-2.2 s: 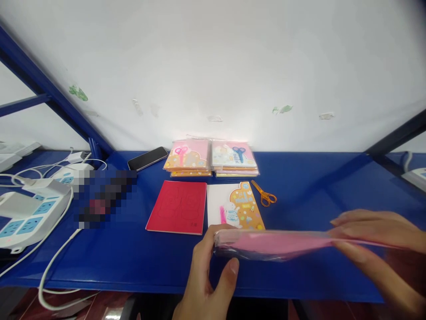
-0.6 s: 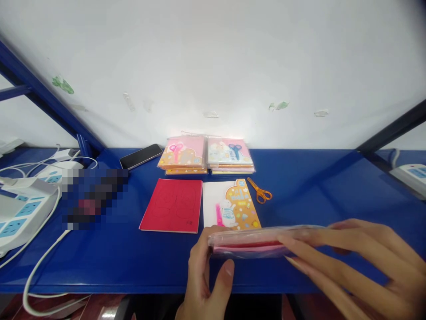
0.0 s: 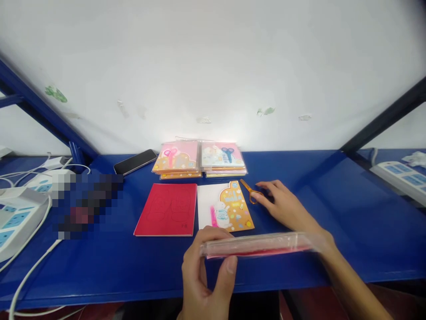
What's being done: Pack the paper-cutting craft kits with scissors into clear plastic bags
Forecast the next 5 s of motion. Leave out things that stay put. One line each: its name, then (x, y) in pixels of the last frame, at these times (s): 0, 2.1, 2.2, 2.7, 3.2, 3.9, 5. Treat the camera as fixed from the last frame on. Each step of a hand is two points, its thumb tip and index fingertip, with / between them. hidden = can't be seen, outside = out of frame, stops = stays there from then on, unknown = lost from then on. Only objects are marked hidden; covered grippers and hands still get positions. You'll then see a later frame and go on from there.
orange scissors: (252, 191) (272, 249) (277, 249) hidden hidden hidden hidden
left hand: (230, 249)/(230, 242) (224, 243)/(229, 229) (223, 241)/(228, 229) (225, 241)/(228, 229) (232, 246)/(229, 230) (223, 241)/(225, 230) (230, 250)/(222, 244)
right hand: (257, 192)/(258, 184) (308, 263)/(283, 243) (315, 262)/(286, 239) (306, 274)/(275, 250) (294, 229)/(285, 228) (293, 239)/(294, 249) (286, 247)/(291, 228)

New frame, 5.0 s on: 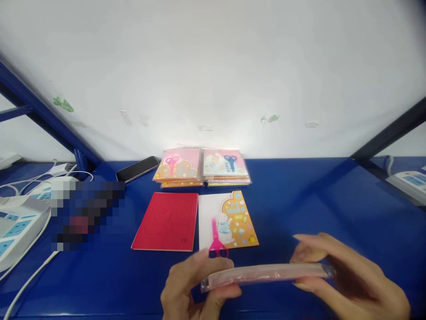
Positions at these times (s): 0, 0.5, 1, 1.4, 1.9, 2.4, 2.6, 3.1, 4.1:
pink craft kit in clear bag: (266, 276) (263, 280) (239, 274) (135, 228) (161, 163) (177, 163) (173, 164) stops
orange scissors: hidden hidden hidden (139, 245) (168, 164) (183, 167) stops
pink scissors: (216, 243) (216, 243) (216, 243) (216, 243) (216, 243) (216, 243) (216, 243) (213, 246) (232, 242)
clear plastic bag: hidden hidden hidden (219, 163) (285, 184) (283, 193) stops
left hand: (231, 278)/(222, 270) (237, 298)/(232, 278) (207, 261)/(212, 252) (97, 214)/(111, 205) (139, 167)/(144, 163) (155, 161)/(154, 171) (149, 183)/(141, 180) (165, 224)/(139, 220) (160, 211)/(149, 215)
right hand: (295, 275)/(300, 254) (294, 276)/(287, 268) (281, 187)/(249, 184) (217, 169)/(209, 173) (325, 192)/(306, 194) (304, 209)/(298, 213) (283, 219)/(282, 231) (215, 246)/(230, 236) (237, 249)/(247, 251)

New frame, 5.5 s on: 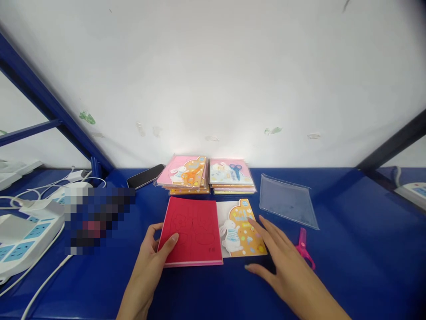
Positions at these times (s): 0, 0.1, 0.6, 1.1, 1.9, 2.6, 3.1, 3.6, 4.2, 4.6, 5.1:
red paper stack: (191, 231) (190, 232) (201, 227) (224, 235) (234, 248) (234, 250) (203, 240) (214, 258) (206, 240) (204, 250) (204, 266)
rabbit cover card: (238, 228) (238, 225) (231, 221) (236, 225) (234, 239) (236, 251) (230, 248) (232, 267) (219, 246) (216, 258) (215, 276)
clear plastic bag: (288, 201) (288, 201) (288, 201) (288, 201) (288, 201) (288, 201) (293, 229) (306, 291) (269, 285) stops
left hand: (181, 229)/(172, 225) (180, 230)/(170, 226) (192, 226)/(180, 222) (213, 232)/(199, 226) (212, 244)/(196, 214) (222, 249)/(218, 250) (209, 248)/(202, 239) (211, 252)/(202, 247) (208, 237)/(199, 232) (205, 243)/(199, 236) (204, 259)/(200, 249)
right hand: (253, 258)/(252, 222) (252, 249)/(248, 224) (258, 247)/(245, 232) (252, 225)/(247, 223) (245, 241)/(238, 239) (315, 206)/(318, 218) unknown

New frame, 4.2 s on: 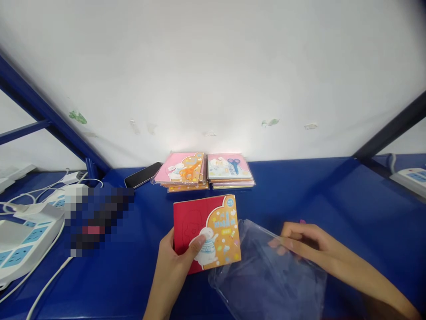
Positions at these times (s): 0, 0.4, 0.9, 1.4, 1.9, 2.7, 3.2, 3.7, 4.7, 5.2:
red paper stack: (206, 235) (205, 244) (205, 260) (218, 265) (228, 199) (231, 234) (218, 247) (223, 258) stops
rabbit cover card: (220, 239) (216, 251) (217, 269) (233, 281) (231, 229) (225, 249) (223, 262) (227, 274) stops
pink scissors: (303, 223) (303, 223) (303, 223) (303, 223) (303, 223) (303, 223) (299, 248) (293, 243) (230, 204) (223, 218)
clear plastic bag: (270, 274) (271, 273) (272, 272) (272, 292) (243, 265) (231, 242) (219, 247) (223, 258) stops
left hand: (207, 232)/(199, 227) (205, 238)/(199, 231) (205, 253)/(200, 244) (212, 280)/(209, 259) (211, 242)/(167, 193) (194, 223)/(182, 200) (202, 219)/(192, 207) (208, 237)/(212, 231) (209, 236)/(214, 221) (206, 237)/(216, 220)
right hand: (278, 240)/(290, 256) (274, 228)/(275, 236) (267, 224)/(265, 231) (264, 262)/(255, 240) (264, 231)/(254, 223) (248, 227)/(243, 218) (285, 229)/(292, 224) (285, 237)/(295, 246) (232, 204)/(229, 196) (225, 207)/(219, 203)

